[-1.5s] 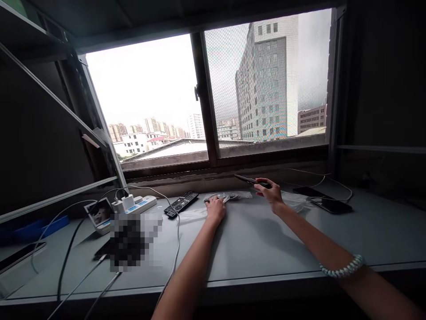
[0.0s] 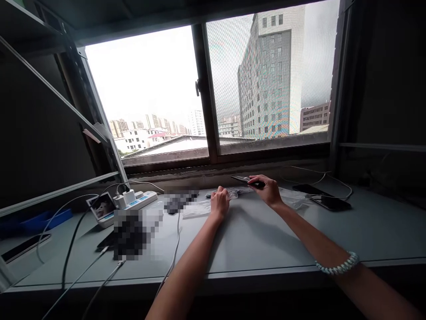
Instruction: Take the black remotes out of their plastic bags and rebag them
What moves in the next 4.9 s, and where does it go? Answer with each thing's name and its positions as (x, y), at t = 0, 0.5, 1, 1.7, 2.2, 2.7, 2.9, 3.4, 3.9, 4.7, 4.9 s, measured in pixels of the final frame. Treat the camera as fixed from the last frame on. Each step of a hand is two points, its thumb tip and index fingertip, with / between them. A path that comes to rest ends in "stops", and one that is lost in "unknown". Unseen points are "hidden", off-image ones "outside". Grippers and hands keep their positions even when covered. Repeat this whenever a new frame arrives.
black remote control: (249, 181) (250, 170) (253, 172) (255, 183) (251, 188) (245, 194) (244, 192) (241, 186) (227, 201) (225, 205) (222, 207)
clear plastic bag: (204, 209) (205, 210) (204, 207) (207, 204) (207, 208) (211, 206) (211, 208) (217, 200) (226, 202) (226, 205) (224, 207)
left hand: (228, 197)/(229, 197) (228, 197)/(230, 199) (223, 192)/(227, 193) (233, 194)/(233, 188) (238, 202)/(235, 198) (245, 199)/(238, 194) (247, 201)/(240, 191) (236, 196)/(232, 189) (249, 202)/(243, 192) (253, 204)/(243, 194) (255, 206)/(244, 196)
right hand: (250, 187)/(251, 182) (258, 180)/(251, 182) (260, 170)/(263, 168) (267, 173)/(266, 172) (261, 176)/(260, 177) (243, 189)/(245, 186) (244, 187)/(246, 184) (255, 174)/(246, 183) (244, 191)/(244, 190) (241, 192)/(243, 198) (241, 194)/(245, 203)

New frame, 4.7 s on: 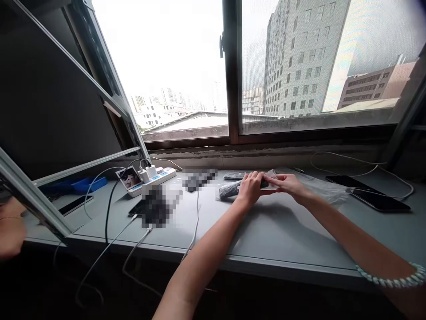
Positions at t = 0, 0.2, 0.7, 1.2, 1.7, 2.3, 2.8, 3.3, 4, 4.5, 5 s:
black remote control: (244, 188) (239, 188) (238, 188) (235, 192) (239, 186) (242, 182) (234, 182) (236, 180) (245, 177) stops
clear plastic bag: (245, 188) (240, 188) (240, 187) (237, 188) (242, 183) (245, 179) (237, 178) (242, 177) (251, 175) stops
clear plastic bag: (321, 189) (321, 189) (321, 189) (321, 189) (321, 189) (321, 189) (321, 189) (321, 189) (302, 180) (282, 160) (254, 190)
left hand: (276, 190)/(264, 178) (277, 192)/(265, 180) (278, 192)/(270, 175) (281, 196)/(273, 178) (281, 193)/(268, 174) (260, 177)/(256, 174) (260, 180)/(257, 174) (259, 182)/(256, 174) (258, 183)/(260, 181) (248, 177)/(252, 176) (251, 178)/(257, 180)
right hand: (264, 176)/(265, 183) (265, 178)/(267, 187) (264, 184)/(267, 192) (267, 184)/(273, 193) (273, 177)/(274, 176) (267, 179)/(269, 179) (263, 180)/(266, 177) (270, 178)/(270, 173) (301, 180)/(297, 176) (287, 162)/(283, 160) (257, 192)/(255, 194)

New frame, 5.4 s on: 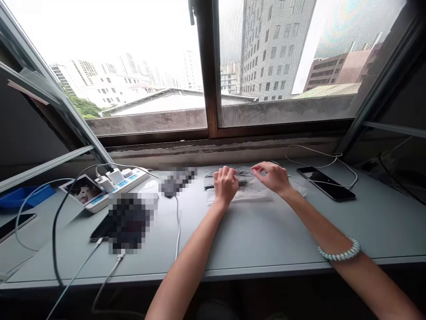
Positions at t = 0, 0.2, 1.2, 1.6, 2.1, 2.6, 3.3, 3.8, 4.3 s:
black remote control: (181, 182) (181, 182) (191, 182) (247, 171) (242, 166) (246, 160) (253, 163) (256, 166) (254, 171)
clear plastic bag: (240, 196) (240, 196) (240, 196) (240, 196) (235, 198) (214, 181) (206, 186) (203, 182) (205, 185)
left hand: (232, 177)/(234, 175) (212, 172)/(211, 167) (193, 180)/(190, 178) (245, 177)/(245, 164) (263, 201)/(260, 195) (221, 173)/(222, 172) (227, 176)/(226, 170) (226, 171)/(227, 172) (232, 179)/(233, 176)
right hand: (256, 171)/(252, 171) (266, 167)/(263, 166) (265, 166)/(263, 166) (256, 159)/(251, 162) (254, 173)/(242, 175) (259, 168)/(248, 170) (261, 158)/(262, 162) (275, 157)/(274, 162) (267, 161)/(262, 162)

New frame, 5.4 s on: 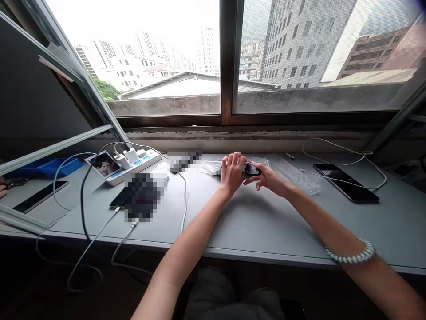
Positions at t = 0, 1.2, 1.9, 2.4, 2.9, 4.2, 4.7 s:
black remote control: (241, 170) (250, 160) (234, 175) (232, 179) stops
clear plastic bag: (221, 169) (235, 168) (240, 174) (239, 177) (240, 181) stops
clear plastic bag: (298, 177) (298, 177) (298, 177) (298, 177) (298, 177) (292, 173) (256, 172)
left hand: (245, 168)/(245, 163) (245, 169)/(238, 160) (254, 178)/(250, 166) (255, 179)/(248, 168) (258, 185)/(254, 174) (266, 187)/(267, 180) (201, 162)/(194, 157)
right hand: (252, 163)/(241, 167) (270, 153)/(263, 159) (262, 175)/(253, 166) (256, 170)/(255, 166) (276, 160)/(268, 156) (286, 165)/(281, 161) (254, 174)/(250, 171)

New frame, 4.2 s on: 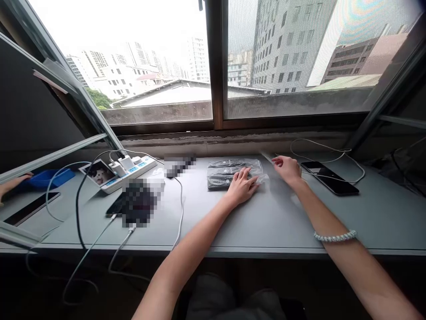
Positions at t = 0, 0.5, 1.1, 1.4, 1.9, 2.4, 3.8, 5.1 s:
black remote control: (181, 167) (181, 167) (183, 166) (186, 166) (212, 141) (272, 157) (259, 152) (247, 161)
clear plastic bag: (282, 172) (247, 173) (241, 197) (240, 196) (244, 199) (244, 199) (226, 169) (221, 173)
left hand: (259, 187)/(260, 180) (197, 167)/(189, 162) (187, 171)/(184, 167) (190, 172)/(184, 166) (214, 153)/(200, 138) (267, 186)/(263, 167) (226, 171)/(232, 167) (238, 174)/(238, 173)
right hand: (276, 166)/(272, 162) (246, 175)/(243, 172) (242, 209)/(234, 203) (243, 207)/(235, 205) (238, 177)/(233, 164) (285, 145)/(269, 151) (272, 149)/(265, 152) (262, 172)/(245, 165)

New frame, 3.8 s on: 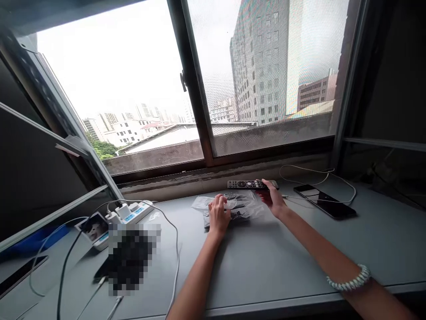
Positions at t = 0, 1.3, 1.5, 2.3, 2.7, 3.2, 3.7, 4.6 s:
black remote control: (250, 185) (240, 196) (248, 187) (238, 197) (244, 189) (258, 185) (257, 193) (244, 201)
clear plastic bag: (223, 205) (219, 210) (218, 212) (212, 216) (210, 217) (211, 215) (208, 215) (204, 218)
left hand: (224, 208)/(229, 203) (236, 210)/(236, 208) (232, 210)/(238, 210) (232, 208)/(233, 206) (225, 211)/(231, 205) (228, 204)/(230, 204) (231, 204)/(232, 199) (228, 210)/(229, 203)
right hand: (262, 181)/(257, 184) (259, 204)/(240, 199) (267, 199)/(247, 193) (254, 202)/(240, 199) (257, 195)/(246, 194) (276, 181)/(269, 182) (277, 180)/(269, 183) (256, 190)/(246, 193)

